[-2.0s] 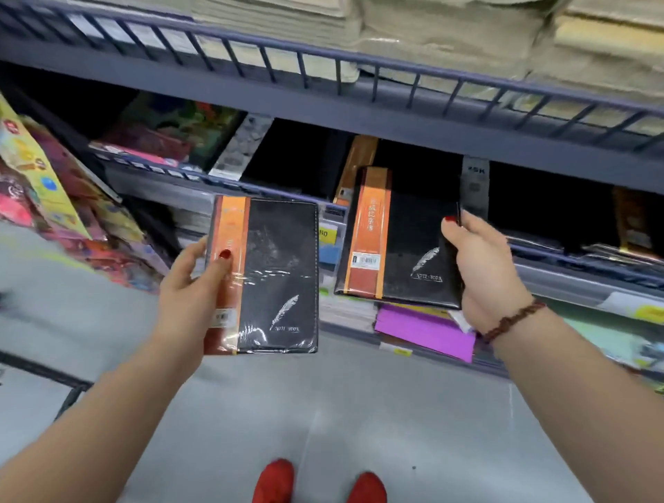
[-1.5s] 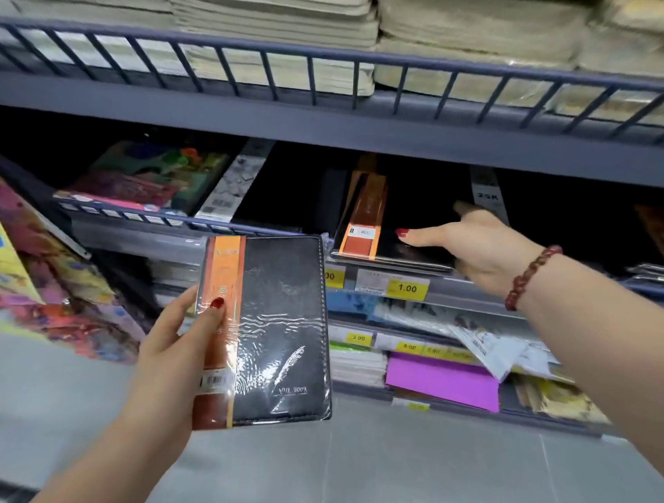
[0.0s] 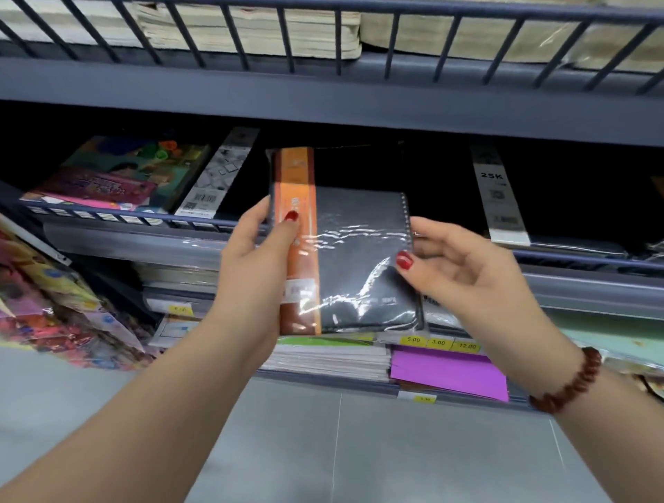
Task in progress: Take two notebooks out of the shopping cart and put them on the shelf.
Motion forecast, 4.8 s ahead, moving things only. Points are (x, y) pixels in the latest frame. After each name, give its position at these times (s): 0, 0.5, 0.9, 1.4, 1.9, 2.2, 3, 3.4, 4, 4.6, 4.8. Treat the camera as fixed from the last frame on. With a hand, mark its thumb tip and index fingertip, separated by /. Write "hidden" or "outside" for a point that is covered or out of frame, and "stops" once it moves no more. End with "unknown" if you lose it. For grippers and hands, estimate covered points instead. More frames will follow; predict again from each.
black notebook with orange band: (343, 244) (409, 197) (393, 195) stops
left hand: (296, 217)/(296, 190) (387, 241)/(383, 207) (375, 222)/(351, 172) (350, 227)/(337, 217) (317, 264)/(312, 199) (177, 393)/(188, 256) unknown
right hand: (400, 267)/(395, 221) (437, 185)/(457, 172) (409, 231)/(427, 177) (416, 233)/(424, 188) (448, 275)/(455, 199) (527, 410)/(506, 218) unknown

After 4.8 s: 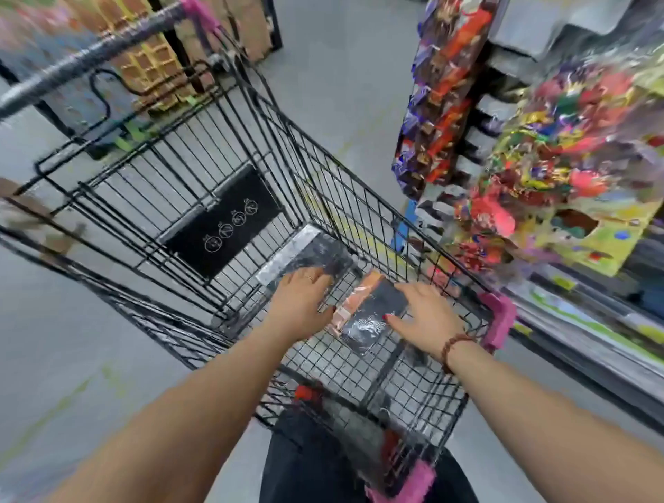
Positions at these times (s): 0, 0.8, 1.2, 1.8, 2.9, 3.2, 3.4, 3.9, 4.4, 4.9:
black notebook with orange band: (368, 310) (369, 308) (372, 314) (357, 311) (316, 277) (314, 281) (311, 289) (332, 295) (496, 499) outside
black notebook with orange band: hidden hidden hidden (391, 304) (372, 321) (376, 325) (375, 329) (425, 376) outside outside
left hand: (335, 307)/(333, 275) (339, 306)/(339, 295) (342, 309)/(345, 304) (346, 298)/(345, 299) (307, 259)/(302, 268) (306, 263)/(300, 274) (304, 271)/(301, 275) (322, 272)/(321, 255) (476, 458)/(492, 421) outside
right hand: (386, 314)/(394, 283) (366, 306)/(387, 313) (372, 318)/(384, 326) (365, 317)/(368, 313) (374, 320)/(394, 333) (386, 331)/(395, 336) (389, 338)/(396, 336) (456, 399)/(467, 403) outside unknown

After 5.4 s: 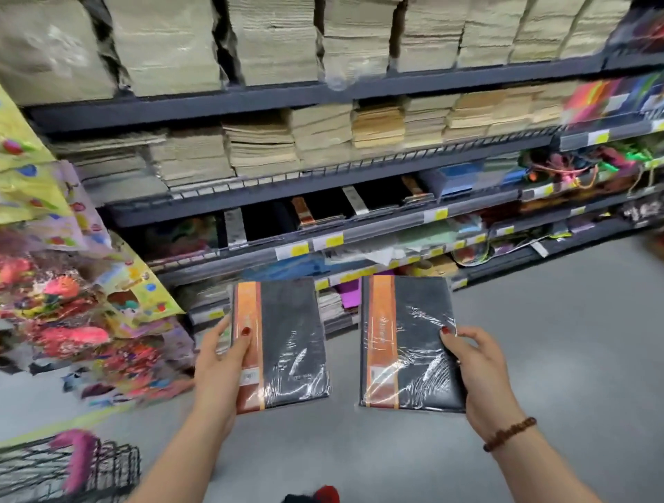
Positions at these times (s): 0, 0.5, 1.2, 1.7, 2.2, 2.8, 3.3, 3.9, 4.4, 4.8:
black notebook with orange band: (280, 342) (313, 260) (291, 251) (288, 251) (286, 238) (324, 213) (324, 208) stops
black notebook with orange band: (410, 342) (388, 243) (331, 218) (321, 213) (318, 209) hidden hidden hidden hidden hidden
left hand: (248, 331)/(235, 311) (283, 265)/(271, 253) (269, 255)/(256, 251) (266, 254)/(255, 245) (264, 239)/(254, 230) (317, 221)/(292, 214) (313, 231)/(300, 218) (305, 225)/(290, 215) (291, 265)/(267, 258) (193, 376)/(137, 379)
right hand: (439, 333)/(446, 331) (403, 233)/(409, 230) (340, 205)/(342, 202) (325, 205)/(330, 195) (324, 198)/(331, 192) (339, 215)/(338, 202) (338, 226)/(338, 204) (338, 220)/(337, 197) (336, 247)/(322, 224) (269, 314)/(238, 294)

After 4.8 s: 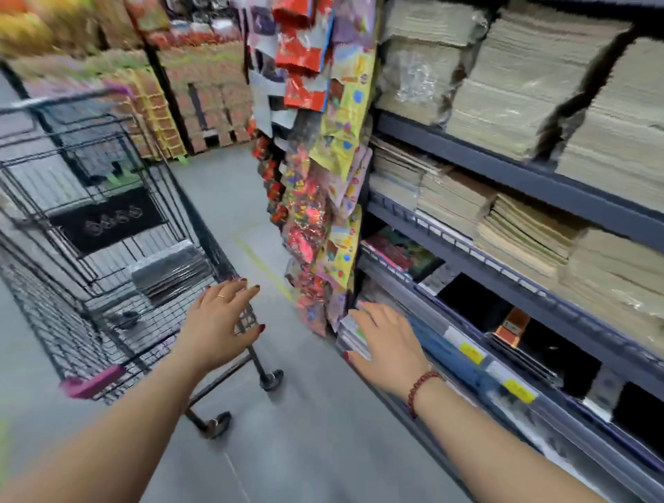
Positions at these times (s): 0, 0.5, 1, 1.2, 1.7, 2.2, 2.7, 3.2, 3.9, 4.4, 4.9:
black diary with white band: (168, 270) (168, 270) (168, 270) (168, 270) (168, 270) (168, 270) (168, 270) (168, 270) (171, 272) (151, 269) (124, 272)
left hand: (263, 325)/(257, 292) (65, 328)/(70, 289) (14, 301)/(18, 274) (28, 280)/(31, 255) (30, 260)/(42, 238) (25, 243)/(44, 225) (89, 226)/(106, 216) (124, 255)/(139, 250) (138, 263)/(148, 256) (141, 246)/(147, 256) (126, 250)/(109, 258)
right hand: (345, 355)/(351, 317) (155, 312)/(165, 273) (86, 278)/(102, 247) (88, 261)/(103, 235) (68, 253)/(90, 232) (54, 250)/(84, 233) (119, 244)/(143, 239) (152, 263)/(170, 269) (167, 276)/(174, 282) (145, 267)/(152, 264) (168, 269)/(167, 272)

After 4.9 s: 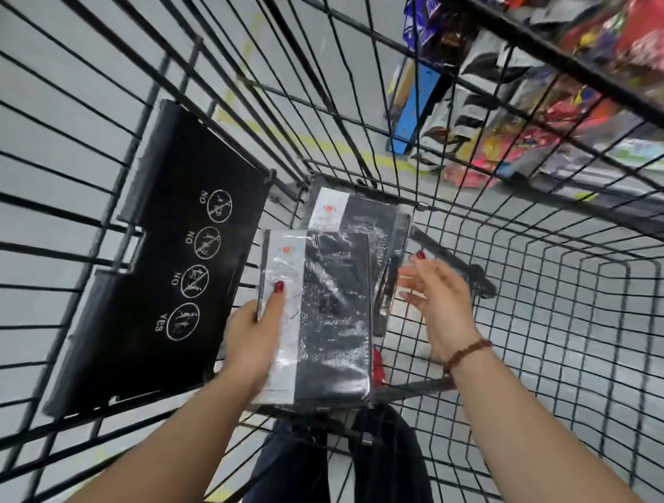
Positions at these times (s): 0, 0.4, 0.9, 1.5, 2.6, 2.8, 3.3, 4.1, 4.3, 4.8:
black diary with white band: (315, 317) (316, 347) (315, 357) (322, 342) outside outside outside outside outside outside
black diary with white band: (353, 233) (350, 235) (352, 243) (449, 304) hidden hidden hidden hidden outside outside
left hand: (281, 282)/(272, 321) (287, 311)/(279, 344) (287, 322)/(280, 356) (293, 298)/(282, 333) unknown
right hand: (413, 260)/(406, 265) (374, 232)/(385, 249) (371, 232)/(387, 247) (489, 293)/(487, 286) unknown

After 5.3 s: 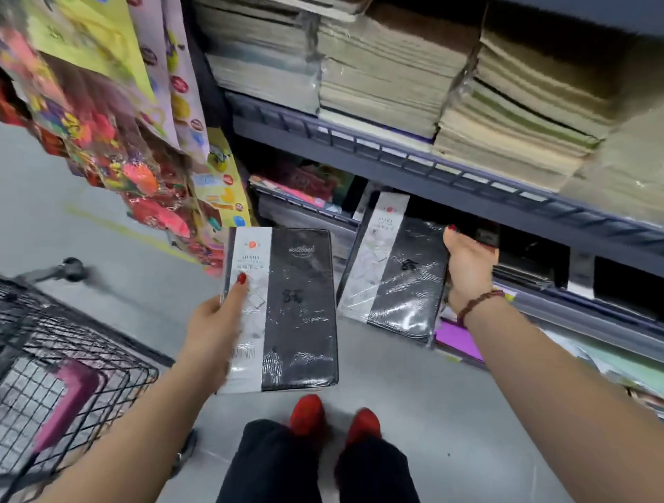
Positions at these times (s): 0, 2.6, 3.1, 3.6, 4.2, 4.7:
black diary with white band: (280, 309) hidden hidden (310, 279) (395, 228) (401, 206)
black diary with white band: (397, 268) (393, 212) (402, 203) (403, 208) hidden hidden
right hand: (442, 230)/(443, 241) (388, 243)/(404, 216) (399, 230)/(408, 207) (396, 248)/(394, 230) (418, 239)/(443, 214) (397, 234)/(435, 203)

